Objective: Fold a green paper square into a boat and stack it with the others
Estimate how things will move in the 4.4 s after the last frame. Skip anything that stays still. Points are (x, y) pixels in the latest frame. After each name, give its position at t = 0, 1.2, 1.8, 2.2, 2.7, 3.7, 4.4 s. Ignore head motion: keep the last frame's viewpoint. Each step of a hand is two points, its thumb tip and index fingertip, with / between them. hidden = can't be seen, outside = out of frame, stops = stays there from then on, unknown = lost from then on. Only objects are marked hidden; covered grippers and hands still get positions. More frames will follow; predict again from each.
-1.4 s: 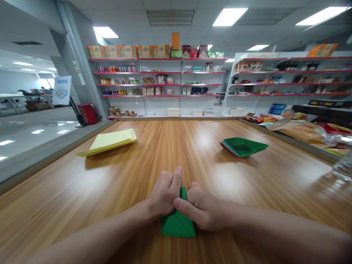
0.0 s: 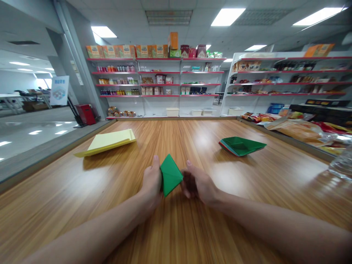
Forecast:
green folded paper boat: (171, 175) (181, 173) (179, 171) (179, 171) (178, 175) (179, 176) (179, 180)
left hand: (161, 153)/(164, 169) (179, 178)/(172, 200) (177, 168)/(176, 157) (178, 172)/(181, 159) (177, 170)/(178, 163) (176, 167)/(178, 165) (175, 166)/(175, 165)
right hand: (186, 164)/(182, 189) (182, 181)/(197, 199) (184, 167)/(186, 171) (184, 167)/(182, 157) (183, 172)/(179, 162) (184, 173)/(180, 162) (185, 171)/(185, 165)

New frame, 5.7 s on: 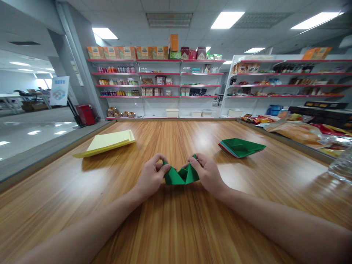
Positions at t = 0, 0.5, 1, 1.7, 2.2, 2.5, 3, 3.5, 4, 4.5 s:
green folded paper boat: (180, 175) (178, 165) (179, 164) (184, 168) (185, 162) (183, 185) (187, 191) (190, 188) (186, 155) (185, 153)
left hand: (172, 165)/(167, 165) (164, 156)/(156, 159) (162, 157)/(157, 159) (177, 173)/(174, 170) (176, 165)/(173, 167) (186, 172)/(186, 176) (191, 181)/(191, 182) (188, 173)/(184, 189) (187, 144)/(185, 157) (183, 136)/(184, 148)
right hand: (190, 158)/(189, 164) (196, 151)/(193, 154) (192, 158)/(188, 156) (192, 159)/(187, 157) (200, 146)/(196, 149) (191, 157)/(189, 163) (193, 154)/(189, 160) (192, 147)/(198, 166) (193, 134)/(189, 145) (190, 133)/(186, 142)

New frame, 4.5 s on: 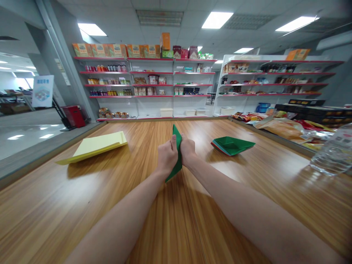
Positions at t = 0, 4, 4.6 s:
green folded paper boat: (178, 154) (164, 146) (162, 142)
left hand: (175, 136)/(176, 149) (159, 134)/(162, 142) (154, 134)/(161, 145)
right hand: (182, 133)/(179, 142) (163, 158)/(172, 169) (166, 155)/(174, 166)

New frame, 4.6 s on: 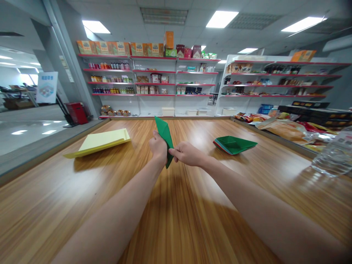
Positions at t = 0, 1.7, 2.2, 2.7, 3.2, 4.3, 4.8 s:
green folded paper boat: (166, 139) (164, 144) (171, 145) (173, 143) (173, 147) (166, 154) (167, 155)
right hand: (170, 151)/(177, 162) (163, 167)/(171, 173) (166, 158)/(170, 168) (173, 142)/(177, 154) (176, 137)/(179, 151) (181, 147)/(184, 157) (178, 160)/(181, 167)

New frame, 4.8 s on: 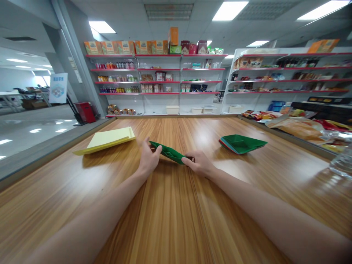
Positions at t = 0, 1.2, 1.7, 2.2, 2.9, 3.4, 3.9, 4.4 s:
green folded paper boat: (171, 153) (175, 157) (171, 159) (167, 158) (168, 158) (168, 163) (167, 161) (165, 163)
stack of colored paper boats: (242, 144) (242, 144) (242, 144) (235, 144) (187, 159) (187, 162) stops
left hand: (161, 146)/(150, 137) (174, 163)/(176, 160) (170, 159)/(172, 158) (164, 149)/(172, 150) (169, 141)/(168, 144) (169, 136)/(174, 146) (171, 135)/(175, 144) (172, 136)/(173, 148)

